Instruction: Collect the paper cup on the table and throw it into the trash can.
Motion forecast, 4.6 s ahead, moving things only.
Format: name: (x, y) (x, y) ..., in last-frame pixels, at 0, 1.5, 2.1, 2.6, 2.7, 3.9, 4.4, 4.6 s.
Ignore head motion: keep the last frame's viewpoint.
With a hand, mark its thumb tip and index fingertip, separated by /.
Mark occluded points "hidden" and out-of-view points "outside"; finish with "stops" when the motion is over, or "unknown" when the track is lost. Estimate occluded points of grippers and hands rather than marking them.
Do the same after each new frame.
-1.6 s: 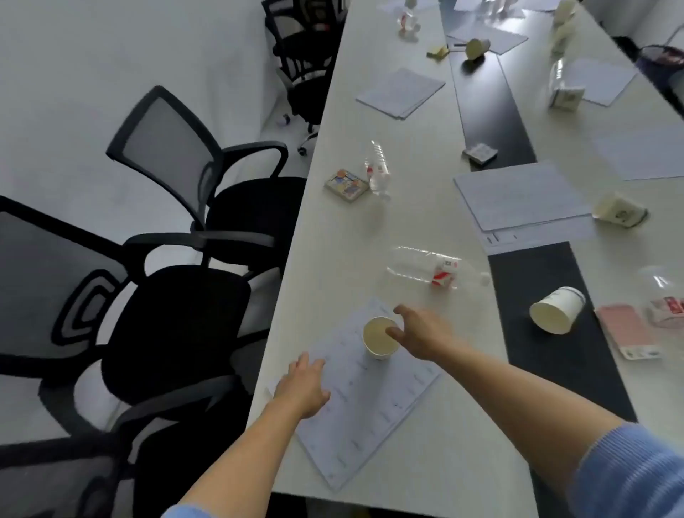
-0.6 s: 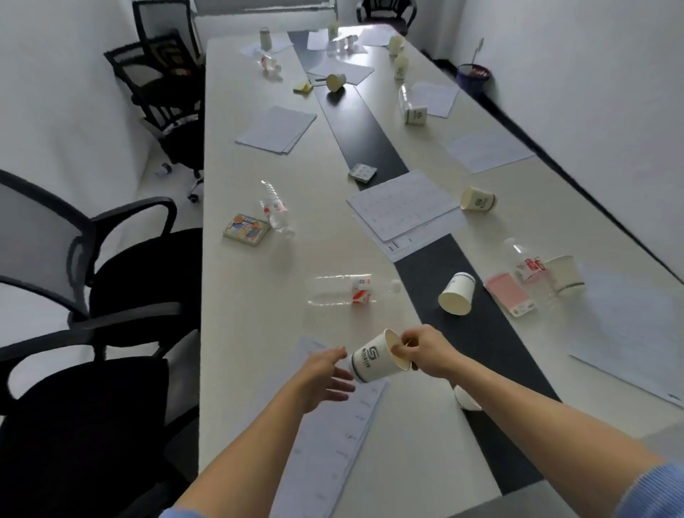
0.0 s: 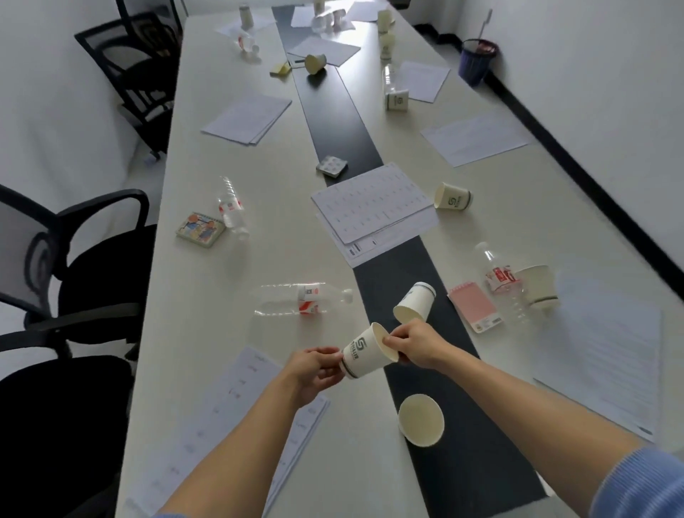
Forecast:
white paper cup: (369, 351) (313, 387) (324, 412) (275, 411) (277, 412) (452, 319) (507, 306) (573, 334)
white paper cup: (415, 303) (330, 368) hidden hidden hidden hidden hidden hidden
white paper cup: (421, 420) (421, 420) (424, 420) (327, 383) (321, 384) hidden hidden hidden
white paper cup: (537, 286) (537, 286) (537, 286) (537, 286) (537, 286) (540, 287) (558, 267) (608, 315)
left hand: (342, 360)/(341, 357) (298, 384)/(305, 384) (297, 408)/(307, 416) (248, 400)/(263, 411) (247, 400)/(263, 407) (437, 312)/(445, 322) (491, 293)/(500, 311) (537, 313)/(541, 334)
right hand: (383, 340)/(383, 348) (339, 358)/(338, 368) (438, 416)/(430, 406) (331, 384)/(329, 376) (319, 386)/(318, 395) (529, 272)/(531, 274) (579, 259)/(573, 279) (625, 311)/(608, 322)

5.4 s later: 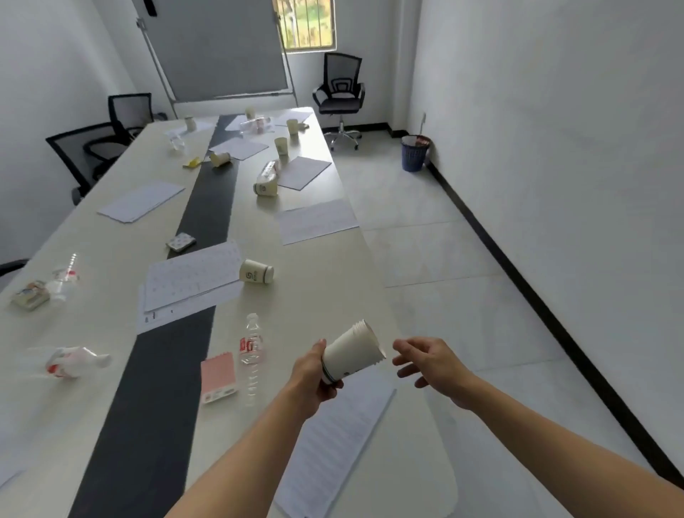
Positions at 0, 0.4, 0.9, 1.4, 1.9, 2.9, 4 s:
white paper cup: (349, 354) (354, 341) (294, 323) (267, 310) (269, 293) (307, 215) (283, 195)
white paper cup: (256, 272) (256, 272) (256, 272) (256, 272) (246, 263) (306, 211) hidden
left hand: (325, 341)/(334, 358) (332, 339)/(346, 351) (275, 325)/(291, 332) (251, 320)/(268, 319) (257, 302)/(271, 300) (293, 217)/(306, 221) (274, 197)/(285, 199)
right hand: (396, 341)/(392, 352) (407, 295)/(409, 303) (337, 273)/(334, 267) (262, 266)/(251, 255) (246, 247)/(253, 251) (313, 185)/(307, 196) (273, 174)/(276, 177)

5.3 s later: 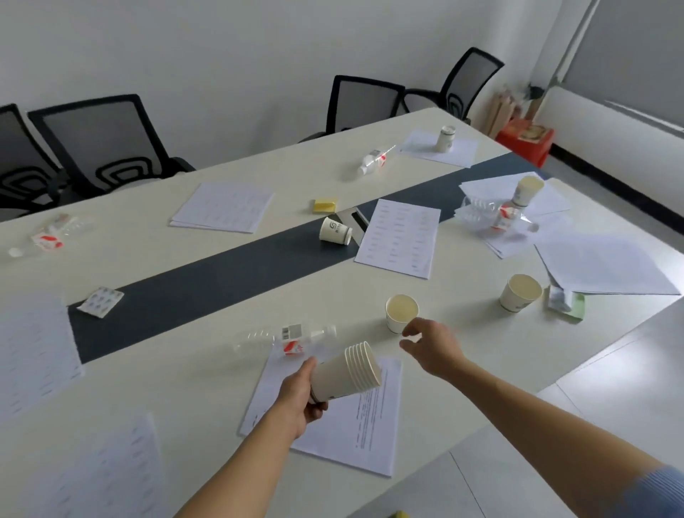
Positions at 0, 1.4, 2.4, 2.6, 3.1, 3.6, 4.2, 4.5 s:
white paper cup: (337, 376) (283, 274) (304, 270) (331, 272) (423, 285) (468, 290) (496, 232) (492, 231)
white paper cup: (336, 232) (336, 232) (333, 238) (362, 255) hidden hidden hidden hidden
white paper cup: (520, 293) (520, 293) (520, 293) (520, 293) (521, 278) (521, 263) (525, 223) hidden
left hand: (317, 361)/(325, 379) (267, 270)/(275, 280) (290, 263)/(298, 274) (314, 265)/(322, 276) (405, 275)/(413, 288) (450, 283)/(461, 295) (476, 229)/(482, 240) (476, 224)/(484, 235)
right hand: (403, 343)/(405, 338) (316, 242)/(318, 233) (338, 226)/(342, 226) (366, 235)/(365, 231) (497, 279)/(496, 252) (528, 265)/(528, 246) (536, 202)/(520, 205) (531, 200)/(517, 208)

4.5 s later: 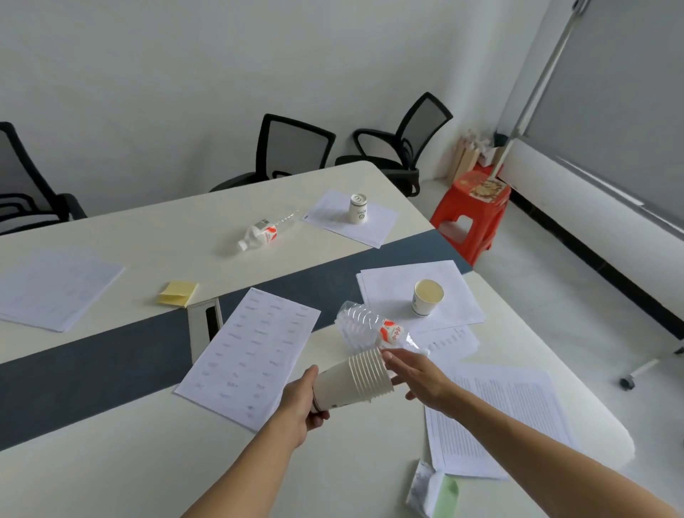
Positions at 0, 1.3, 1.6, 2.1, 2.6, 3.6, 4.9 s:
white paper cup: (337, 386) (346, 301) (349, 276) (312, 281) (311, 282) (379, 323) outside
white paper cup: (426, 297) (387, 262) (371, 266) hidden hidden hidden hidden
white paper cup: (357, 208) (357, 208) (357, 208) (357, 208) (357, 211) (432, 320) hidden
left hand: (316, 372)/(326, 389) (327, 302)/(336, 313) (327, 285)/(335, 297) (297, 279)/(304, 289) (297, 279)/(304, 289) (347, 310)/(352, 324) outside
right hand: (384, 353)/(375, 353) (380, 254)/(379, 244) (369, 244)/(360, 245) (362, 219)/(374, 201) (349, 212)/(362, 207) (428, 267)/(408, 285) outside

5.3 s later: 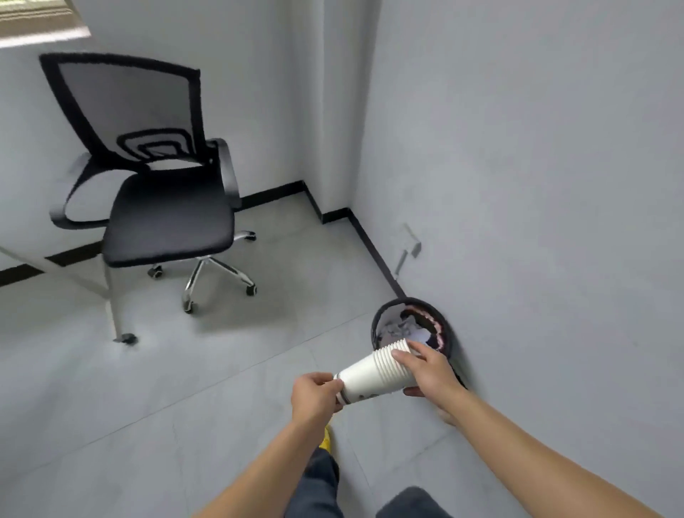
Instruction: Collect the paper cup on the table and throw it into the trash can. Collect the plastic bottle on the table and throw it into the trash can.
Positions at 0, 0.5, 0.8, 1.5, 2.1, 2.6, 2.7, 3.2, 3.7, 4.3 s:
white paper cup: (361, 380) (416, 320) (413, 334) (407, 335) (412, 344) stops
left hand: (337, 386)/(340, 386) (398, 325)/(404, 328) (407, 339)/(409, 344) (397, 332)/(400, 334) (333, 295)/(335, 298) (133, 490)/(130, 481) outside unknown
right hand: (393, 349)/(400, 338) (431, 300)/(438, 304) (419, 317)/(421, 324) (416, 328)/(418, 328) (368, 274)/(368, 274) (232, 356)/(219, 343) (160, 428)/(145, 407) unknown

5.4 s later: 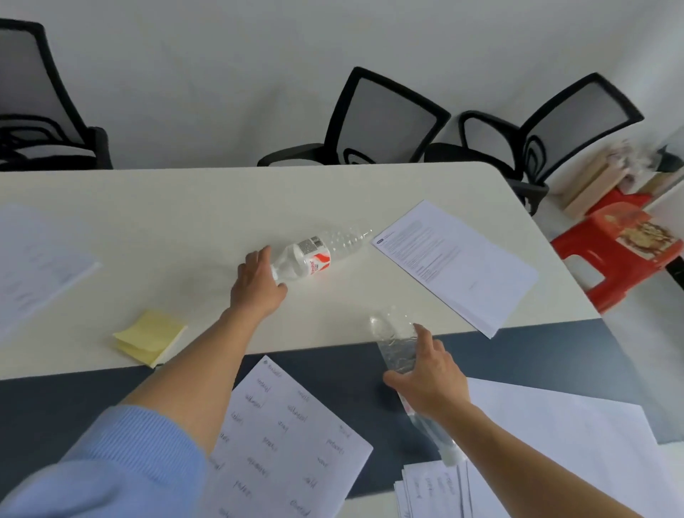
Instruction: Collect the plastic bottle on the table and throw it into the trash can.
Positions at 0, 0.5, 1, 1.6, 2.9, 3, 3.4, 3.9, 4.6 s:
clear plastic bottle with red label: (414, 382) (413, 379) (567, 495) hidden hidden hidden hidden outside outside
clear plastic bottle with red label: (318, 253) (326, 280) (456, 409) hidden hidden hidden outside outside outside
left hand: (280, 285)/(266, 251) (297, 315)/(287, 305) outside/(400, 483) unknown
right hand: (388, 375)/(415, 325) (386, 373)/(418, 320) outside/(616, 484) unknown

